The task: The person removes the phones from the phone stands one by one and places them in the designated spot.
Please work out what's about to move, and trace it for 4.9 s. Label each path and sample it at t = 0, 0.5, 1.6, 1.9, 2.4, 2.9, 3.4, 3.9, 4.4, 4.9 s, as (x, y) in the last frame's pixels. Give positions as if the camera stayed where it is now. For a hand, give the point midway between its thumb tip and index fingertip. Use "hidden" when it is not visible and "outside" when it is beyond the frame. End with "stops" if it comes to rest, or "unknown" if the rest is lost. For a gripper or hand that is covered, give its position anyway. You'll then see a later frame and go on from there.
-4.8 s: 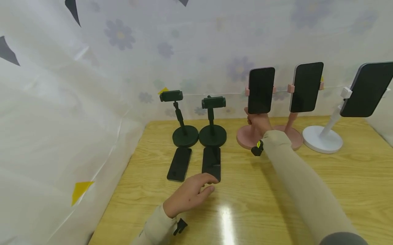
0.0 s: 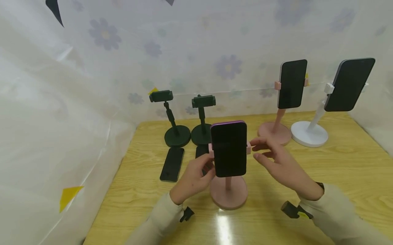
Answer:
left hand: (221, 164) (236, 171) (233, 171) (233, 174) (213, 154) (214, 146) (217, 146) (217, 147) (217, 150) (216, 151)
right hand: (253, 148) (250, 129) (237, 128) (239, 130) (240, 130) (237, 127) (235, 124) (232, 130) (230, 132) (229, 131)

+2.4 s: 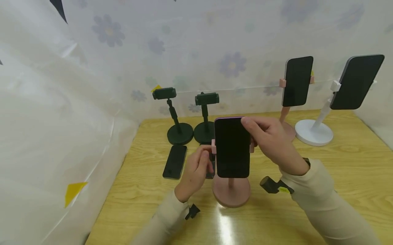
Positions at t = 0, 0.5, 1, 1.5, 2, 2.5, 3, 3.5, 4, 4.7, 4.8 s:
left hand: (216, 152) (218, 144) (221, 144) (221, 145) (221, 148) (220, 149) (219, 149) (218, 149) (215, 150) (216, 148) (218, 147)
right hand: (244, 128) (241, 125) (239, 122) (236, 128) (234, 130) (233, 129) (230, 134) stops

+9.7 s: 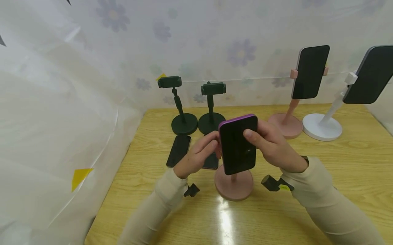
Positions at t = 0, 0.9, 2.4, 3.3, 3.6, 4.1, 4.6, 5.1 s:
pink phone stand: (234, 178) (239, 177) (246, 123) (242, 113) (243, 111) (244, 110) stops
purple-edged smartphone: (239, 144) (246, 143) (290, 153) (286, 160) (286, 162) (285, 163) (286, 163) (271, 161)
left hand: (225, 143) (251, 164) (252, 119) (248, 107) (250, 105) (249, 103) (242, 103) (231, 118)
right hand: (241, 132) (250, 131) (297, 140) (289, 147) (289, 150) (288, 151) (286, 150) (271, 145)

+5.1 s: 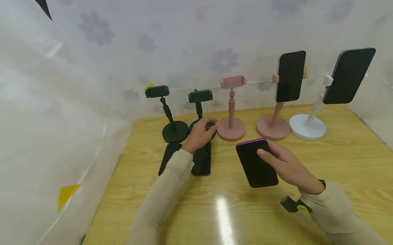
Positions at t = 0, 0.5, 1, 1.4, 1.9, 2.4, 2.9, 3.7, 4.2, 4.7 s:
purple-edged smartphone: (257, 163) (249, 162) (241, 163) (239, 162) (238, 162) (236, 160) (233, 156) stops
left hand: (219, 123) (214, 139) (207, 154) (200, 151) (198, 155) (198, 159) (198, 160) (198, 164) (199, 165) (200, 159)
right hand: (257, 148) (252, 144) (245, 146) (242, 147) (241, 147) (243, 149) (242, 145) (242, 142) (240, 143) (263, 125)

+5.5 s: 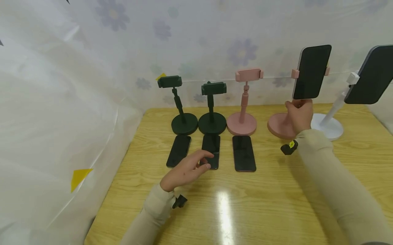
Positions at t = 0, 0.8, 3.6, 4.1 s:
left hand: (214, 161) (214, 166) (205, 161) (205, 150)
right hand: (293, 100) (289, 88) unknown

